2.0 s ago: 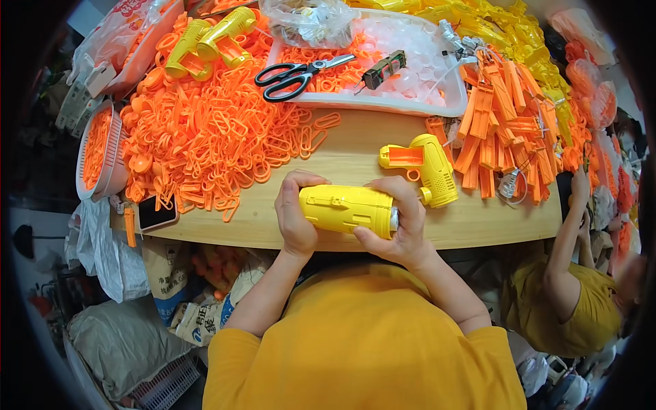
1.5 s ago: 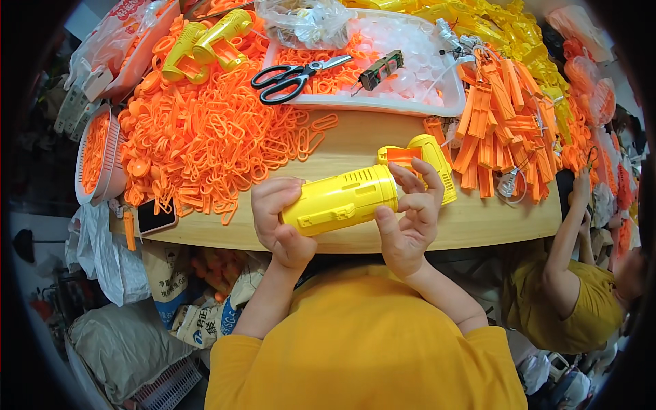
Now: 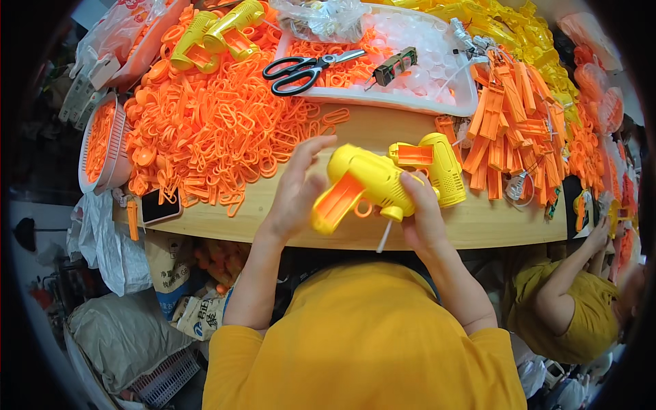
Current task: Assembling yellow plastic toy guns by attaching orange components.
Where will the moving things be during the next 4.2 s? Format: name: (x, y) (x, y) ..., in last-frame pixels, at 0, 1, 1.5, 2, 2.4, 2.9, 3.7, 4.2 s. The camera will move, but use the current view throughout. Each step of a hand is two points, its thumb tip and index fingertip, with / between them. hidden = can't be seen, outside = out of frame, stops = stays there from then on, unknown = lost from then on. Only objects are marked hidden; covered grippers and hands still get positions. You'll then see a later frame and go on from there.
yellow toy gun with white nozzle: (371, 184) (358, 206) (400, 203) (402, 207) (404, 208) (394, 202) stops
left hand: (307, 159)/(333, 152) (261, 155)/(293, 174) (364, 207)/(364, 195) (371, 222)/(366, 176) (374, 217)/(373, 176) (319, 160)/(335, 177) (278, 106)/(272, 109) (150, 114)/(145, 114)
right hand: (399, 179)/(393, 167) (357, 230)/(375, 178) (387, 222)/(394, 177) (381, 231)/(392, 185) (380, 227)/(401, 179) (372, 219)/(401, 179) (380, 207)/(395, 170) (383, 208)/(397, 173)

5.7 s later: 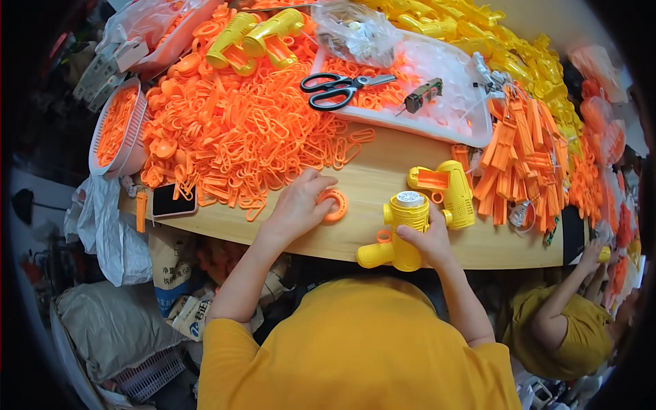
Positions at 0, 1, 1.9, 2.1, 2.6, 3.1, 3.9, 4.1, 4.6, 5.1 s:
yellow toy gun with white nozzle: (406, 232) (372, 270) (374, 265) (374, 233) (379, 217) (375, 203) (351, 201) (356, 208) (351, 227) (356, 221)
orange nozzle ring: (331, 205) (358, 243) (364, 249) hidden hidden hidden hidden hidden hidden hidden
large orange dome cap: hidden hidden hidden hidden hidden hidden (266, 138) (341, 198) (348, 201) (354, 205)
left hand: (330, 203)/(331, 184) (379, 230)/(379, 222) (377, 233)/(394, 229) (358, 179)/(373, 180) (359, 170)/(364, 172) (199, 61)/(191, 58) (267, 104)/(273, 113) (363, 153)/(351, 170) (377, 188)/(366, 188) (387, 184)/(370, 187)
right hand: (396, 228)/(405, 200) (359, 274)/(359, 240) (359, 274)/(364, 240) (389, 213)/(373, 195) (371, 247)/(374, 191) (361, 223)/(385, 188) (341, 222)/(356, 183) (333, 224)/(347, 186) (330, 237)/(342, 206) (330, 228)/(343, 197)

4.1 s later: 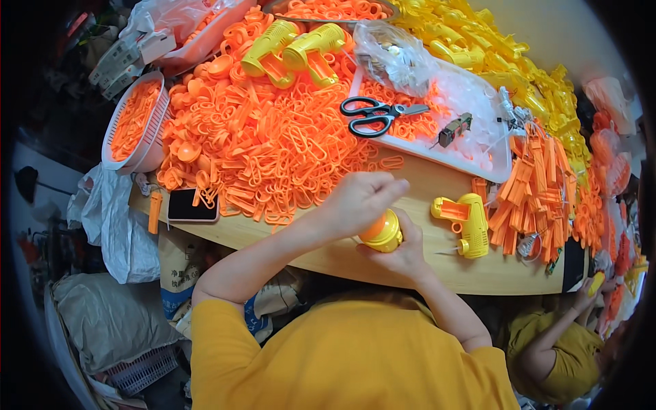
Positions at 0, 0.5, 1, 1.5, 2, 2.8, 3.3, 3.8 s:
yellow toy gun with white nozzle: (383, 234) (376, 251) (384, 247) (379, 237) (377, 235) (373, 235) (375, 235) (380, 233)
large orange dome cap: (373, 224) (378, 228) (382, 231) (386, 233) (385, 234) (380, 233) (383, 233) (388, 231)
yellow toy gun body: (268, 49) (268, 49) (268, 49) (268, 49) (268, 49) (275, 43) (327, 33) (346, 61)
yellow toy gun body: (313, 47) (313, 47) (313, 47) (313, 47) (313, 47) (313, 47) (365, 44) (395, 51)
left hand: (399, 184)/(384, 199) (408, 218)/(396, 216) (416, 215)/(399, 216) (187, 145)/(185, 144) (206, 96)/(199, 93) (279, 54)/(258, 39) (334, 48)/(305, 31) (322, 58)/(306, 46)
right hand: (360, 247)/(377, 212) (356, 260)/(370, 230) (358, 251)/(373, 222) (369, 251)/(385, 220) (365, 252)/(383, 219) (361, 251)/(382, 220) (362, 252)/(382, 221) (366, 249)/(388, 218)

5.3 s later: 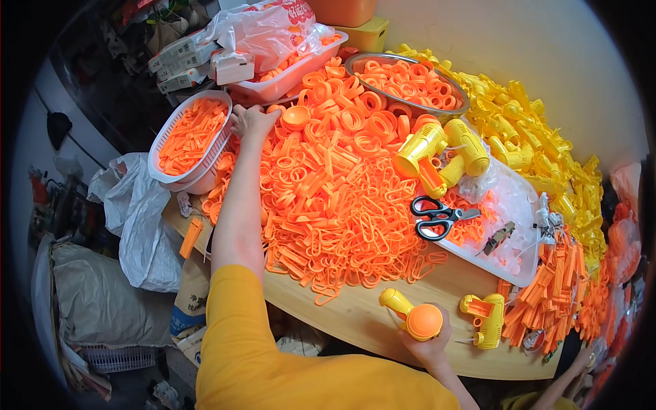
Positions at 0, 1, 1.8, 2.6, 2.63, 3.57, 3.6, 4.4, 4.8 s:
yellow toy gun with white nozzle: (416, 319) (419, 317) (419, 312) (418, 309) (418, 309) (429, 319) (432, 320) (451, 330) (452, 337)
large orange dome cap: (424, 321) (429, 319) (431, 313) (428, 303) (429, 304) (446, 305) (450, 306) (471, 309) (468, 314)
small orange handle cap: hidden hidden hidden hidden hidden (385, 250) (389, 264) (405, 309) (404, 300)
left hand: (280, 111)/(259, 110) (278, 110)/(257, 115) (274, 111)/(270, 123) (288, 102)/(284, 107) (295, 103)/(288, 105) (381, 251)/(393, 217) (386, 274)/(400, 240) (407, 318)/(410, 296) (403, 307)/(409, 289)
right hand: (397, 334)/(424, 308) (399, 333)/(428, 306) (401, 327)/(428, 303) (403, 318)/(428, 297) (404, 318)/(428, 297) (419, 320)/(439, 299) (422, 322)/(441, 302) (453, 322)/(458, 308) (453, 328)/(453, 314)

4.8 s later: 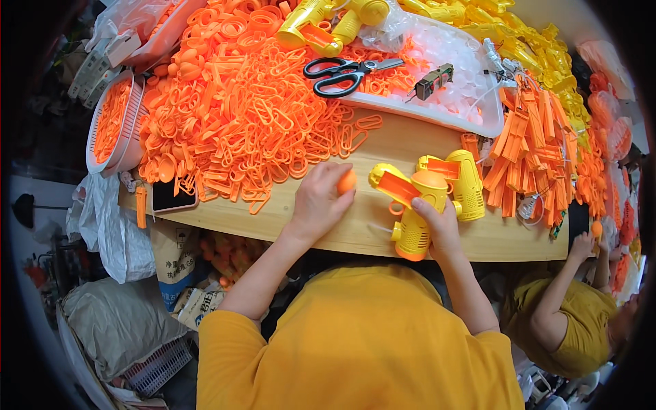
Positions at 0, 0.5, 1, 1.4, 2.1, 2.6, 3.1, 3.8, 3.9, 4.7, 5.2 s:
yellow toy gun with white nozzle: (419, 212) (396, 225) (380, 243) (384, 241) (383, 221) (382, 216) (391, 197) (358, 232) (354, 231) (360, 216) (385, 190)
orange nozzle ring: (410, 253) (400, 267) (391, 284) (398, 282) (388, 260) (379, 257) (386, 238) (393, 256) (388, 255) (389, 256) (389, 238)
large orange dome cap: (430, 179) (397, 187) (375, 206) (384, 208) (383, 180) (387, 174) (398, 156) hidden hidden (336, 178) (384, 143)
small orange handle cap: (346, 181) (344, 198) (330, 230) (323, 246) (333, 192) (335, 178) (346, 160) hidden hidden (300, 207) (325, 156)
orange sight clip: hidden hidden hidden hidden hidden hidden (307, 143) (361, 199) (361, 209) (375, 194) (408, 182)
left hand: (349, 190)/(348, 167) (340, 190)/(345, 182) (336, 186)/(338, 210) (327, 200)/(349, 226) (213, 108)/(210, 108) (216, 76)/(213, 73) (303, 149)/(309, 139) (368, 202)/(375, 191) (362, 217)/(366, 209) (320, 140)/(315, 126) (199, 101)/(193, 102)
right hand: (415, 200)/(414, 185) (395, 204)/(384, 196) (377, 231)/(362, 215) (380, 247)/(372, 208) (392, 193)/(374, 196) (406, 192)/(376, 191) (417, 188)/(390, 182) (386, 184)/(344, 213) (373, 190)/(344, 213) (381, 200)/(360, 187) (419, 174)/(380, 167)

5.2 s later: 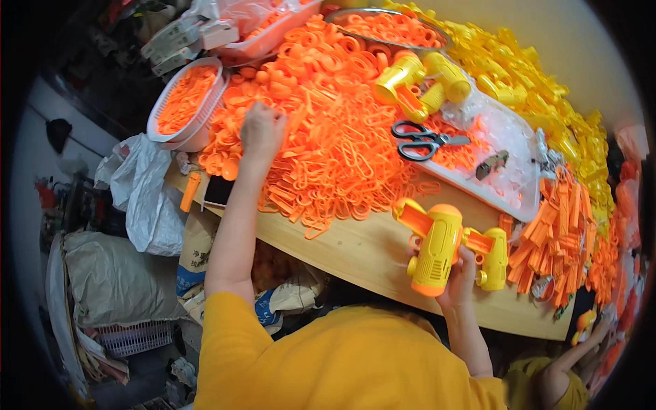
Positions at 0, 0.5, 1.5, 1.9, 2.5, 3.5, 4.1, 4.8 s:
yellow toy gun with white nozzle: (436, 249) (456, 242) (452, 241) (450, 239) (410, 245) stops
orange nozzle ring: (427, 289) (436, 279) (423, 273) (434, 278) hidden (444, 244) stops
large orange dome cap: (446, 210) (478, 206) (480, 209) (466, 202) hidden (379, 236) stops
small orange handle cap: (398, 209) (431, 185) (438, 181) (423, 190) (373, 280) stops
orange sight clip: (454, 247) (481, 243) (479, 243) hidden hidden (414, 222) stops
small orange ring: hidden (394, 231) (414, 242) (421, 251) hidden (427, 262) stops
yellow toy gun body: (398, 79) (398, 79) (398, 79) (398, 79) (398, 79) (398, 79) (403, 87) (380, 77)
yellow toy gun body: (445, 79) (445, 79) (445, 79) (445, 79) (445, 79) (445, 79) (420, 61) (423, 58)
clear plastic bag of small parts: (463, 109) (463, 109) (463, 109) (463, 109) (463, 109) (460, 107) (453, 92) (461, 86)
left hand: (285, 117)/(277, 115) (389, 228)/(391, 218) (436, 285)/(423, 237) (416, 268)/(413, 227) (400, 262)/(396, 225) (407, 211)/(395, 181) (419, 80)/(405, 49) (448, 95)/(460, 75)
right hand: (463, 242)/(432, 228) (475, 244)/(450, 225) (457, 241)/(446, 223) (461, 237)/(446, 222) (412, 261)/(424, 226) (453, 104)/(467, 80) (472, 105)/(467, 90) (435, 114)/(431, 105)

